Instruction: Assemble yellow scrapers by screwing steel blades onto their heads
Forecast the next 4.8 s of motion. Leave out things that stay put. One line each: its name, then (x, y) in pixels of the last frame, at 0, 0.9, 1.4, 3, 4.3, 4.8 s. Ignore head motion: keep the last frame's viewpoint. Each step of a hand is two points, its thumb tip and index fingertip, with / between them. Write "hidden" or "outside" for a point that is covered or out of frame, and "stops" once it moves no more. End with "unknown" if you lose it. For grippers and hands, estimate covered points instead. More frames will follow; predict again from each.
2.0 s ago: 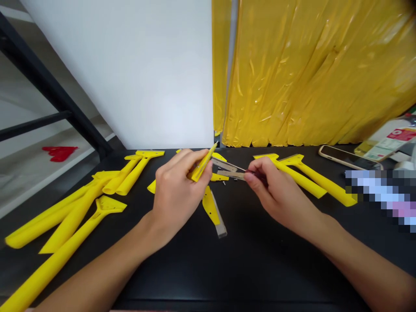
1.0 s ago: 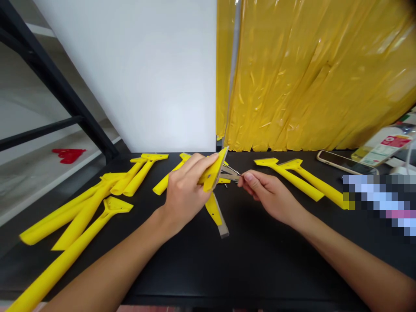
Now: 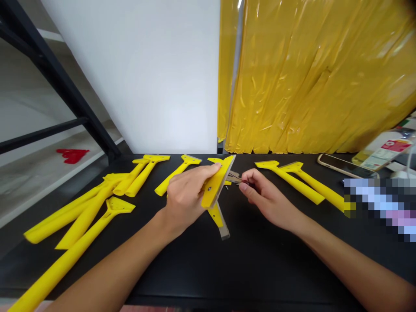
yellow scraper with steel blade: (214, 184) (211, 172) (212, 174) (196, 185) (288, 201) (288, 201)
small screwdriver: (244, 181) (243, 177) (245, 177) (251, 179) (311, 204) (294, 176)
yellow scraper handle: (88, 215) (88, 215) (88, 215) (88, 215) (91, 214) (95, 171)
left hand: (219, 180)/(222, 172) (211, 172)/(219, 163) (212, 174)/(221, 164) (206, 152)/(208, 154) (118, 187)/(106, 190) (126, 156)/(117, 158)
right hand: (240, 185)/(243, 187) (244, 182)/(240, 190) (248, 183)/(248, 190) (237, 184)/(250, 200) (306, 209)/(310, 210) (291, 183)/(283, 185)

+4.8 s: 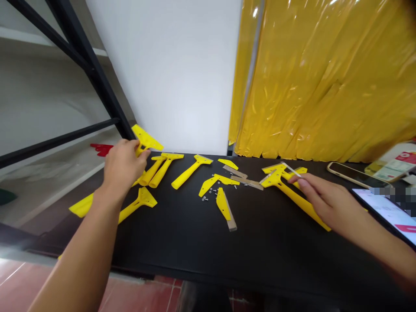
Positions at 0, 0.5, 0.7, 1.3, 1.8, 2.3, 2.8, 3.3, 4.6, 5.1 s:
small screwdriver: (300, 178) (229, 174) (229, 173) (248, 169) (250, 165) (256, 167) (252, 187) (254, 174) (257, 168) (257, 171)
yellow scraper handle: (133, 160) (191, 168) (187, 170) (186, 174) (195, 180) (209, 192) (208, 194) (207, 193) (209, 198) (208, 198)
steel scraper blade: hidden hidden hidden (246, 179) (245, 172) (239, 172) (239, 178) (236, 177) (255, 162) (240, 171)
left hand: (152, 151)/(144, 152) (208, 149)/(202, 157) (204, 150)/(200, 157) (203, 155)/(202, 159) (216, 163)/(211, 169) (235, 176)/(234, 182) (235, 173)/(234, 185) (239, 181)/(233, 187) (241, 183)/(235, 191) (239, 182)/(233, 192)
right hand: (296, 184)/(290, 186) (224, 184)/(228, 179) (225, 184)/(229, 181) (237, 177)/(242, 178) (243, 169)/(244, 175) (241, 170)/(239, 168) (249, 178)/(239, 177) (238, 177)/(238, 165) (248, 167)/(259, 175) (240, 174)/(243, 174)

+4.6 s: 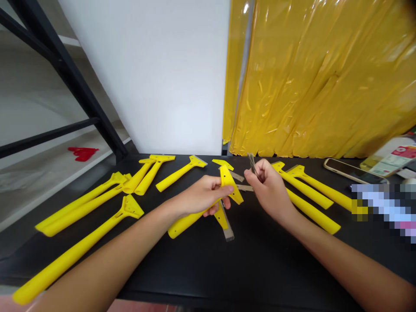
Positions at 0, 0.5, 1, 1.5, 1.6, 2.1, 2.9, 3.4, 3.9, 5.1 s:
small screwdriver: (254, 170) (254, 174) (243, 176) (242, 181) (242, 181) (254, 173) (233, 188) (237, 179) (229, 186) (248, 170)
yellow scraper handle: (202, 209) (200, 208) (199, 210) (198, 208) (198, 208) (186, 194) (185, 192) (186, 193) (184, 191) (195, 200)
steel scraper blade: (252, 164) (235, 174) (232, 184) (232, 186) (232, 186) (212, 165) (211, 168) (214, 167) (210, 165) (223, 174)
yellow clamp plate: (219, 187) (219, 187) (219, 187) (219, 187) (219, 187) (219, 187) (219, 187) (219, 187) (222, 186) (231, 170)
left hand: (237, 188)/(230, 197) (235, 186)/(229, 198) (238, 191)/(228, 203) (237, 191)/(226, 204) (237, 191)/(225, 205) (218, 170)/(207, 183) (215, 174)/(206, 185) (219, 173)/(210, 185) (212, 168)/(205, 180) (228, 178)/(219, 193)
right hand: (243, 170)/(256, 177) (236, 178)/(238, 177) (232, 178)/(240, 187) (231, 182)/(241, 191) (230, 183)/(241, 191) (240, 170)/(245, 180) (225, 190)/(226, 184) (226, 182)/(227, 182) (219, 191)/(222, 188) (232, 173)/(235, 177)

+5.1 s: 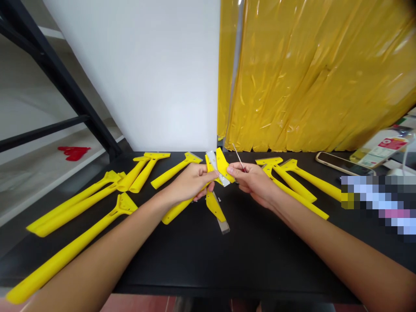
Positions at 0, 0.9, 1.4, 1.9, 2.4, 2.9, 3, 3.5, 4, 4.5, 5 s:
small screwdriver: (242, 165) (240, 168) (241, 169) (239, 171) (242, 172) (241, 172) (241, 171) (240, 174) stops
steel scraper blade: (217, 169) (217, 169) (218, 171) (224, 170) (226, 173) (226, 175) (226, 174) (225, 177) (227, 175) stops
yellow clamp plate: (224, 166) (224, 167) (222, 168) (220, 173) stops
right hand: (226, 168)/(229, 172) (225, 171)/(229, 176) (225, 172)/(229, 177) (222, 178)/(224, 173) (225, 175)/(223, 174) (226, 179)/(221, 177) (226, 178)/(222, 174) (225, 181)/(220, 174) (225, 181)/(220, 178) (226, 179)/(222, 179) (227, 178)/(220, 176)

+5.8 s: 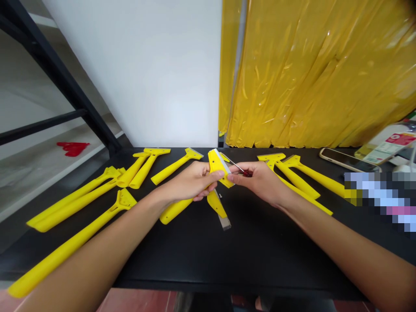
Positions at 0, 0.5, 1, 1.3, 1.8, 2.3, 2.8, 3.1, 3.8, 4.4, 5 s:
small screwdriver: (242, 171) (242, 172) (263, 153) (232, 183) (209, 182) (202, 185) (202, 184) (209, 178) (243, 164) (239, 169) (243, 164)
yellow scraper handle: (190, 194) (190, 193) (183, 184) (176, 177) (174, 176) (174, 175) (174, 174) (173, 176) (190, 213) stops
steel scraper blade: (224, 164) (223, 163) (203, 148) (194, 143) (194, 141) (197, 142) (198, 143) (197, 144) hidden hidden hidden
yellow clamp plate: (220, 167) (218, 166) (198, 151) (190, 145) (189, 144) (193, 145) (194, 146) (193, 146) (219, 171) (220, 173) (222, 176)
left hand: (229, 174)/(215, 185) (227, 171)/(215, 184) (207, 153)/(202, 169) (199, 149)/(195, 161) (198, 145)/(192, 161) (201, 148)/(194, 163) (201, 150)/(196, 165) (202, 150)/(196, 165) (226, 180)/(220, 197) (227, 183)/(220, 197) (227, 185)/(220, 199)
right hand: (226, 178)/(222, 175) (225, 178)/(226, 182) (249, 153)/(252, 159) (221, 182)/(219, 187) (204, 188)/(206, 190) (202, 188)/(201, 190) (203, 188)/(204, 190) (203, 183)/(204, 186) (223, 173)/(221, 173) (225, 172)/(223, 177) (222, 173)/(226, 169)

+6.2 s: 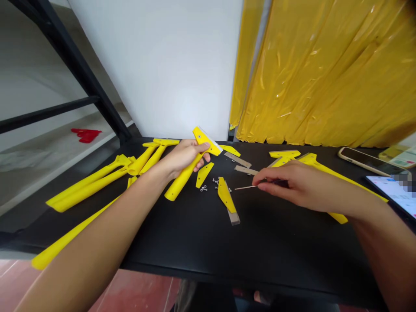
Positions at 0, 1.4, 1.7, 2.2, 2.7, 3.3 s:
small screwdriver: (265, 185) (267, 170) (291, 144) (295, 133) (291, 136) (286, 138)
yellow scraper handle: (187, 172) (190, 174) (197, 184) (202, 191) stops
steel scraper blade: (211, 140) (215, 144) (230, 154) (240, 159) (237, 158) (241, 164)
yellow clamp plate: (207, 142) (211, 147) (225, 156) (233, 161) (231, 160) (235, 167)
small silver screw: hidden (234, 172) (239, 136) (248, 138) (244, 142) (242, 145)
left hand: (213, 145)/(209, 159) (219, 150)/(214, 162) (233, 161)/(228, 173) (241, 168)/(236, 178) (236, 164)/(232, 172) (236, 156)/(237, 177)
right hand: (260, 189)/(252, 188) (258, 174)/(261, 175) (282, 144)/(279, 141) (298, 127)/(300, 132) (293, 129)/(294, 136) (288, 132)/(290, 137)

